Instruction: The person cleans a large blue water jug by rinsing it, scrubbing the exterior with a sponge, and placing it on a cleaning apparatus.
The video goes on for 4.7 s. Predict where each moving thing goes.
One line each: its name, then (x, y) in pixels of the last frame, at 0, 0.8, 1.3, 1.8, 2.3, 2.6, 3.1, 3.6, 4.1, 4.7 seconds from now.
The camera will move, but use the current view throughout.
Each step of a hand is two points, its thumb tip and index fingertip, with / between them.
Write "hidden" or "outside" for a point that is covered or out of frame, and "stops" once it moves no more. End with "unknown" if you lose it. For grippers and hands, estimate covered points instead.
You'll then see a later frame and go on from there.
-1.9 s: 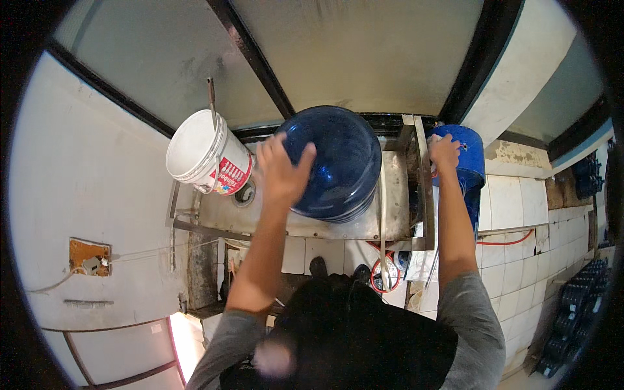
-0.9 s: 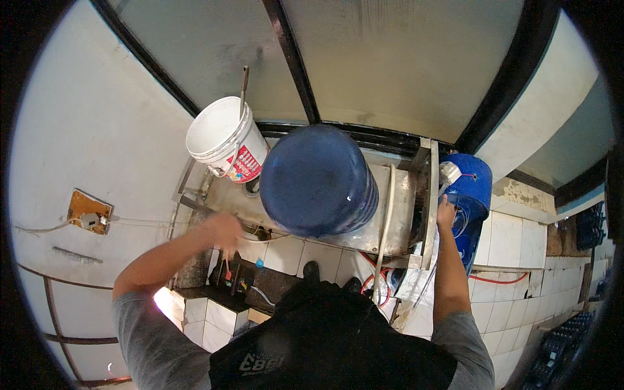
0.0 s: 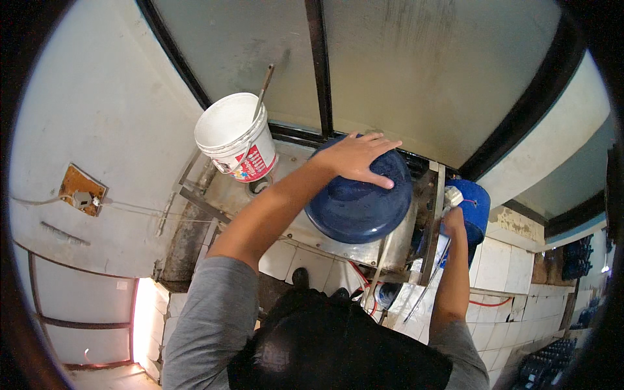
large blue water jug: (359, 190) (327, 178) (357, 214) (353, 325) outside (389, 384) (475, 360) (508, 331) (532, 304) (550, 307)
left hand: (367, 189)/(375, 143) (267, 164)/(287, 158) (290, 160)/(320, 166) (336, 275)/(356, 283) (384, 368)/(375, 377) (415, 362)/(402, 370) (502, 331)/(490, 338) (527, 307)/(519, 313) (546, 283)/(541, 289) (563, 284)/(556, 288)
right hand: (424, 203)/(422, 205) (384, 185)/(375, 173) (396, 271)/(397, 246) (345, 374)/(364, 366) outside outside outside/(484, 389) (514, 358)/(520, 354) (542, 324)/(546, 320) (559, 320)/(561, 319)

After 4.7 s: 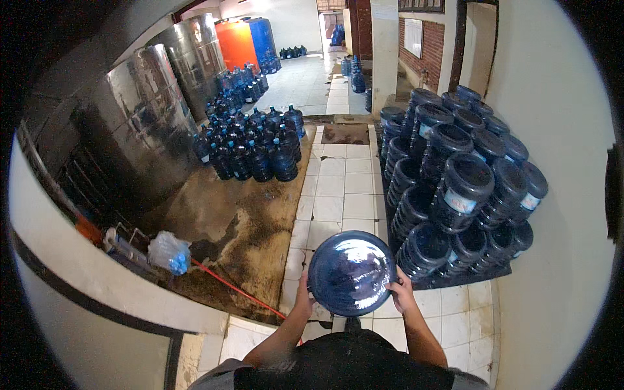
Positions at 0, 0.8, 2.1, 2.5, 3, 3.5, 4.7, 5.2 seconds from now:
large blue water jug: (352, 273) (341, 151) (366, 96) (366, 79) (377, 77) (398, 81) (430, 72) (444, 101)
left hand: (301, 272)/(311, 272) (310, 151)/(314, 157) (355, 89)/(355, 93) (351, 75)/(352, 80) (368, 71)/(368, 76) (393, 75)/(394, 81) (443, 74)/(447, 83) (454, 103)/(456, 116)
right hand: (385, 286)/(387, 263) (360, 162)/(363, 154) (376, 108)/(379, 110) (379, 84)/(386, 89) (382, 85)/(386, 87) (397, 88)/(402, 90) (416, 70)/(417, 76) (433, 97)/(428, 101)

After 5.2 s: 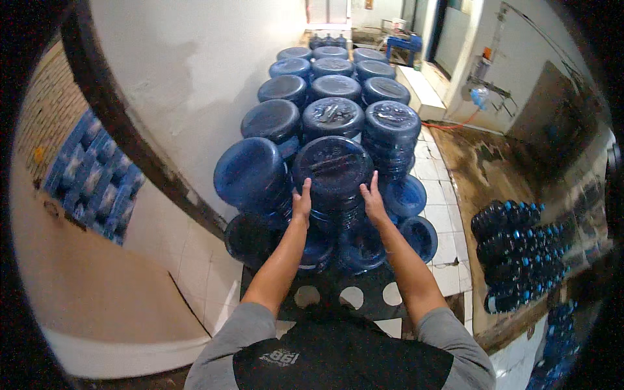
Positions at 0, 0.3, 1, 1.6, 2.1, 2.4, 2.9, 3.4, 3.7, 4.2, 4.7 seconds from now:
left hand: (305, 178)/(301, 182) (309, 228)/(311, 228) (374, 311)/(368, 305) (371, 310)/(364, 311) (485, 241)/(479, 238) (433, 252)/(423, 258) (429, 230)/(424, 240) (430, 120)/(424, 121) (410, 138)/(404, 144) (382, 109)/(380, 115) (369, 68)/(366, 72)
right hand: (363, 183)/(377, 171) (366, 251)/(370, 244) outside (470, 323)/(468, 321) (477, 309)/(476, 312) (497, 259)/(497, 262) (492, 185)/(491, 185) (470, 176)/(470, 180) (441, 125)/(442, 127) (420, 100)/(422, 103) (406, 90)/(408, 94)

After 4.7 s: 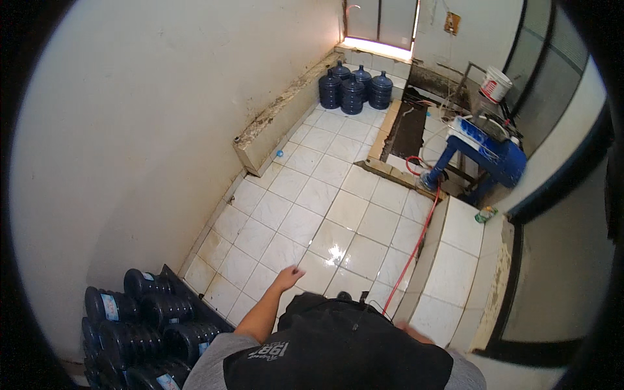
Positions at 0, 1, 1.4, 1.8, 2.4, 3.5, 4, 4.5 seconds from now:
large blue water jug: (352, 96) (352, 96) (352, 96) (352, 96) (355, 96) (443, 61) (483, 78) (495, 91)
left hand: (305, 273)/(298, 274) (338, 110)/(334, 111) (304, 136)/(301, 142) (331, 83)/(330, 86) (337, 77)/(335, 81) (447, 51)/(448, 50) (492, 68)/(493, 68) (509, 83)/(508, 83)
right hand: (391, 315)/(392, 319) (395, 207)/(395, 212) (378, 95)/(377, 98) (360, 89)/(362, 90) (354, 87)/(355, 86) (441, 58)/(447, 61) (475, 108)/(476, 112) (495, 137)/(495, 150)

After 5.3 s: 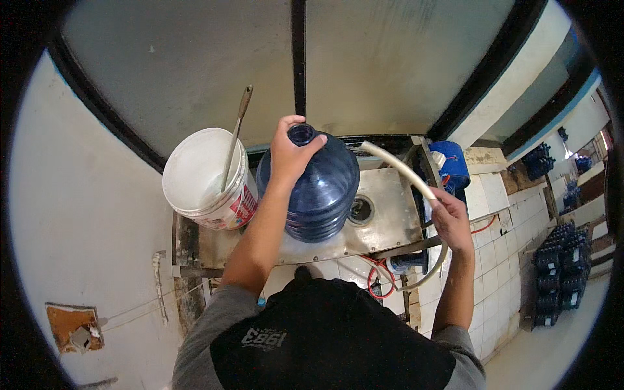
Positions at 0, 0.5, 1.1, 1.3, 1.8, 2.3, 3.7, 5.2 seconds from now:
large blue water jug: (310, 185) (329, 177) (326, 161) (323, 158) (321, 161) (311, 194) (324, 196) (344, 162)
cream water hose: (429, 195) (448, 185) (427, 171) (421, 166) (403, 180) (400, 201) (370, 235) (401, 224)
left hand: (323, 139)/(306, 123) (348, 130)/(334, 124) (342, 115)/(323, 103) (329, 105)/(306, 97) (284, 169)/(260, 155) (271, 251)/(264, 244) (285, 261)/(283, 254) (337, 191)/(313, 164)
right hand: (431, 202)/(426, 190) (451, 195)/(443, 179) (438, 182)/(428, 165) (432, 176)/(424, 160) (412, 186)/(404, 172) (408, 206)/(402, 197) (376, 239)/(373, 225) (374, 149)/(367, 146)

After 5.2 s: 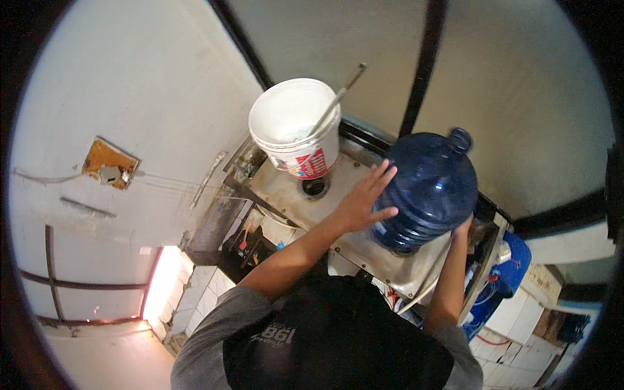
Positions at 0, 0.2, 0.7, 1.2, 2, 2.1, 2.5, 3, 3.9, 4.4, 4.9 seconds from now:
large blue water jug: (425, 192) (429, 196) (424, 194) (424, 194) (424, 194) (424, 194) (424, 194) (424, 194) (424, 194) (429, 197) (413, 189)
white bucket with red label: (296, 127) (296, 127) (291, 115) (304, 119) (302, 120) (302, 120) (304, 120) stops
yellow sponge: hidden hidden hidden hidden hidden hidden (340, 176) (340, 172) (368, 143) (453, 217) (456, 189)
left hand: (394, 212)/(391, 173) (353, 221)/(354, 193) (261, 114)/(260, 107) (284, 110)/(286, 105) (269, 106)/(274, 107) (268, 106)/(274, 107) (271, 107)/(274, 105) (274, 110)/(277, 104) (371, 122)/(391, 137) (446, 177)/(450, 155) (441, 159)/(434, 142)
right hand: (465, 201)/(462, 194) (454, 241)/(455, 231) (375, 239)/(377, 238) (320, 172)/(327, 172) (315, 187)/(321, 188) (309, 191)/(314, 192) (335, 172)/(338, 173) (331, 191)/(330, 188) (356, 154)/(368, 125) (447, 219)/(466, 211) (449, 194)/(460, 182)

